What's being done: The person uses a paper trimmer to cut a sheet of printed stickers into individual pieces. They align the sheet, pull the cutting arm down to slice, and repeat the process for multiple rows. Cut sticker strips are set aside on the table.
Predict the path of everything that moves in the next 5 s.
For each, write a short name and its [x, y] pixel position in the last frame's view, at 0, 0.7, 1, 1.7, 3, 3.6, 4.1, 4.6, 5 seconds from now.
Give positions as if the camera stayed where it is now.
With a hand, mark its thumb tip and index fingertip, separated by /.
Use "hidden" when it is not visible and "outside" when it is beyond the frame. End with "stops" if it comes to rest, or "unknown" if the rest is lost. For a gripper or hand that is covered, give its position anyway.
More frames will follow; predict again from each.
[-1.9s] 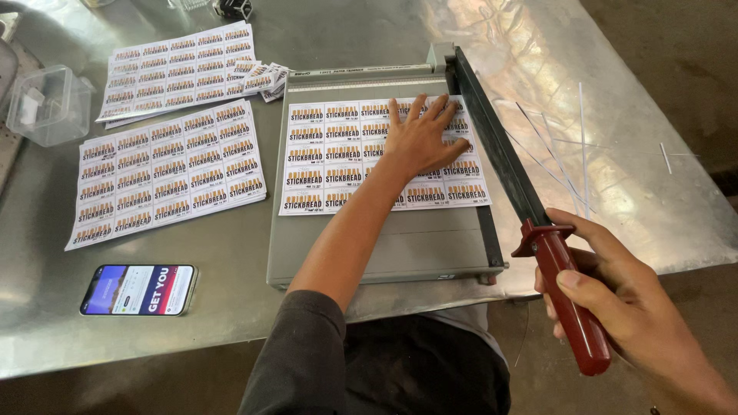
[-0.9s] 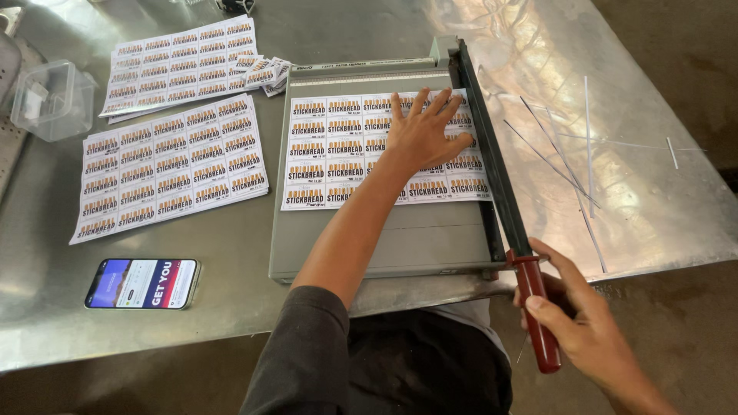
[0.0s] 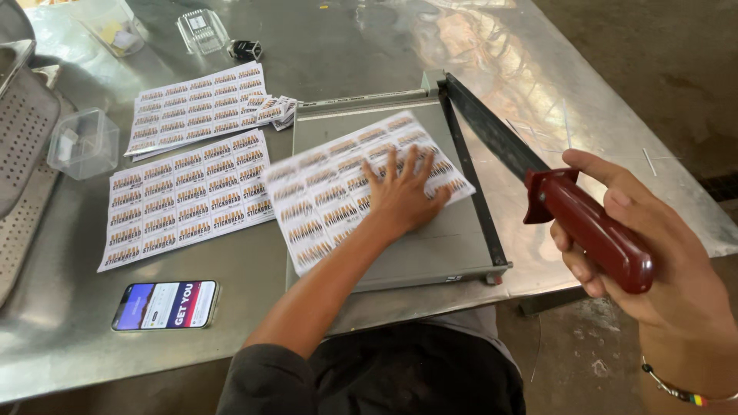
printed sticker sheet: [367, 190] [362, 197] [363, 202] [418, 193] [407, 184] stops
paper trimmer cutting arm with red handle: [539, 182] [533, 184] [534, 187] [520, 191] [519, 205] stops
left hand: [448, 189]/[429, 152] [512, 284]/[517, 232] [432, 201]/[427, 160] [449, 158]/[435, 125] [451, 158]/[444, 121] [453, 157]/[444, 119] [458, 170]/[447, 128] stops
right hand: [620, 195]/[574, 169] [604, 207]/[562, 175] [599, 211]/[554, 182] [572, 232]/[548, 198] [564, 248]/[550, 211] stops

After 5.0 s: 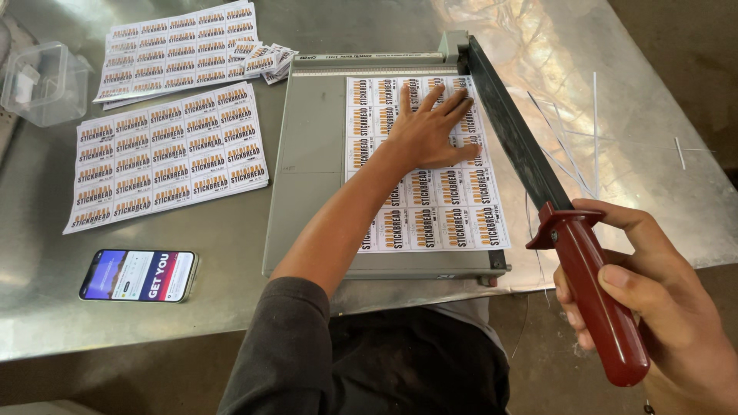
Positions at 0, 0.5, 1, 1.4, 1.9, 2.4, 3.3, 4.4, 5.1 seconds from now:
printed sticker sheet: [421, 160] [421, 160] [421, 158] [419, 158] [419, 158] [400, 163] [394, 161] [391, 152] [392, 150]
paper trimmer cutting arm with red handle: [551, 203] [543, 208] [528, 214] [513, 213] [516, 216] [587, 189] [577, 189] [557, 200] [555, 202]
left hand: [479, 152]/[467, 99] [478, 152]/[466, 99] [476, 150]/[468, 98] [476, 150]/[467, 98] [476, 149]/[468, 96] [451, 153]/[440, 101] [482, 154]/[464, 105] [482, 146]/[473, 103] [483, 145]/[473, 101]
right hand: [602, 266]/[585, 217] [589, 284]/[580, 230] [565, 303]/[555, 249] [542, 311]/[538, 256] [545, 308]/[540, 256] [675, 237]/[621, 174] [654, 244]/[618, 182] [615, 265]/[587, 203] [607, 272]/[585, 214]

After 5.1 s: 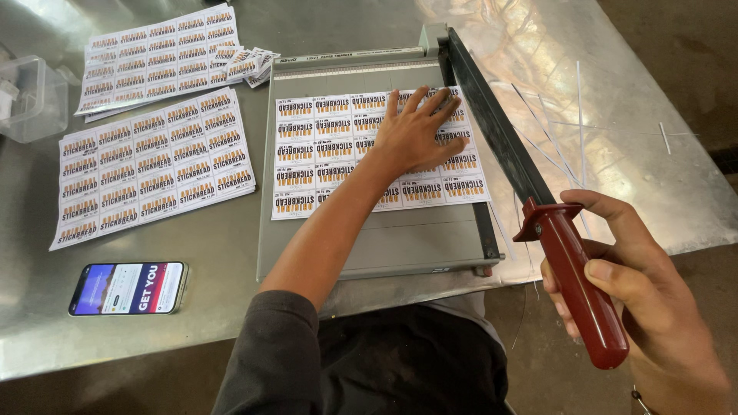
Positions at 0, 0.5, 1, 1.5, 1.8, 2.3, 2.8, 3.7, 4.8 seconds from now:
printed sticker sheet: [377, 151] [377, 152] [376, 151] [375, 149] [379, 151] [357, 181] [387, 176] [409, 164] [410, 159]
paper trimmer cutting arm with red handle: [535, 196] [535, 198] [522, 205] [495, 204] [515, 210] [559, 184] [556, 185] [546, 183] [548, 183]
left hand: [466, 142]/[454, 98] [465, 142]/[454, 98] [464, 141]/[449, 96] [461, 143]/[450, 97] [464, 141]/[451, 95] [418, 116]/[393, 80] [452, 143]/[436, 98] [464, 124]/[446, 82] [466, 157]/[452, 105]
right hand: [587, 263]/[565, 206] [588, 263]/[564, 202] [567, 284]/[553, 223] [528, 306]/[525, 253] [560, 293]/[552, 238] [644, 224]/[599, 173] [628, 231]/[590, 175] [610, 233]/[583, 184] [613, 233]/[585, 185]

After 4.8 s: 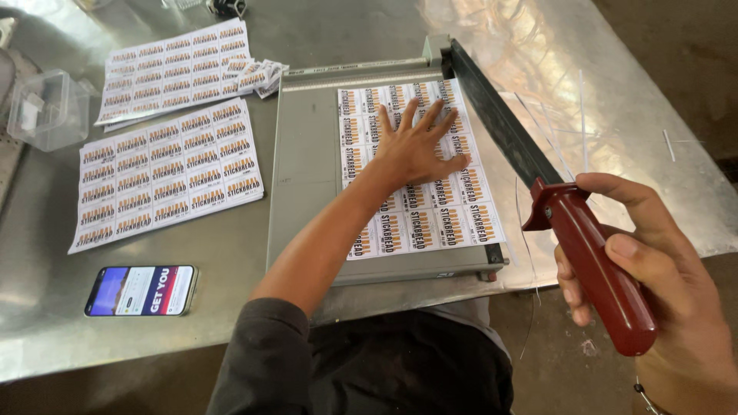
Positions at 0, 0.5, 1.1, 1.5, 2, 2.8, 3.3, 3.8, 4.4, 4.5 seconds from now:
paper trimmer cutting arm with red handle: [548, 188] [550, 189] [552, 190] [549, 191] [549, 191] [532, 203] [502, 207] [508, 213] [537, 210] [551, 200]
left hand: [468, 164]/[454, 113] [468, 163]/[454, 113] [466, 139]/[450, 97] [463, 141]/[450, 99] [464, 140]/[449, 99] [464, 139]/[448, 96] [462, 138]/[448, 97] [451, 136]/[433, 96] [449, 218]/[448, 168] [451, 219]/[450, 173]
right hand: [612, 237]/[584, 190] [614, 242]/[585, 191] [621, 245]/[592, 195] [614, 249]/[589, 198] [612, 246]/[588, 198] [585, 283]/[574, 230] [540, 309]/[535, 264] [544, 307]/[536, 268] [604, 289]/[584, 241] [637, 270]/[602, 222]

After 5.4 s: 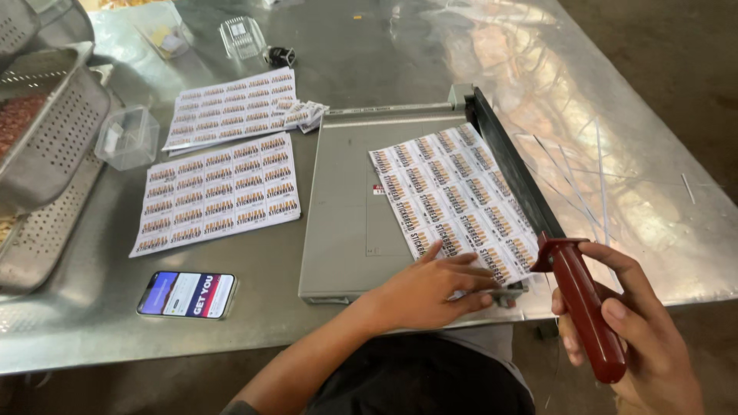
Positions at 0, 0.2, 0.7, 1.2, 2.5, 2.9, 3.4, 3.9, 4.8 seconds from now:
printed sticker sheet: [454, 205] [453, 212] [411, 221] [405, 241] [436, 187] stops
left hand: [482, 304]/[490, 287] [463, 261]/[455, 215] [443, 259]/[416, 204] [467, 235]/[445, 185] [479, 176]/[463, 140] [480, 177]/[467, 143] stops
right hand: [606, 295]/[583, 249] [604, 298]/[584, 254] [608, 297]/[583, 253] [606, 300]/[579, 256] [591, 297]/[575, 257] stops

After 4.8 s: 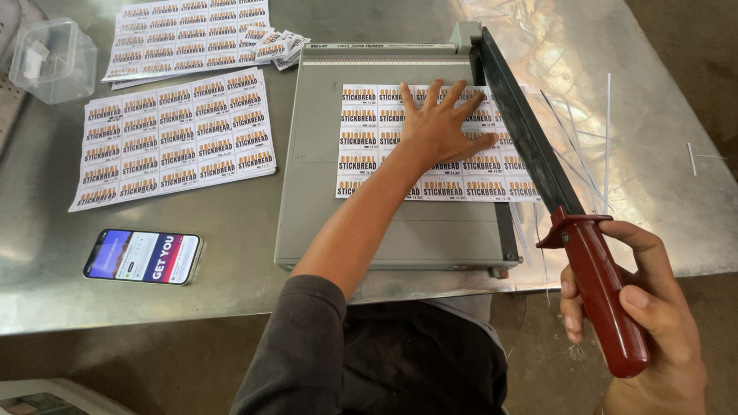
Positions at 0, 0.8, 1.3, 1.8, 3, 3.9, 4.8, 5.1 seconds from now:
printed sticker sheet: [438, 142] [439, 141] [439, 141] [439, 140] [438, 140] [438, 140] [422, 139] [419, 138]
paper trimmer cutting arm with red handle: [563, 204] [564, 204] [564, 204] [564, 204] [564, 204] [553, 207] [537, 213] [584, 182]
left hand: [497, 143]/[481, 96] [497, 143]/[482, 95] [497, 142]/[482, 95] [497, 142]/[481, 95] [497, 143]/[481, 95] [489, 132]/[479, 92] [488, 132]/[481, 90] [490, 121]/[478, 80]
right hand: [621, 289]/[600, 228] [624, 290]/[603, 235] [625, 289]/[604, 236] [626, 290]/[602, 233] [623, 288]/[602, 234] [606, 299]/[589, 245] [589, 315]/[588, 270] [701, 261]/[654, 202]

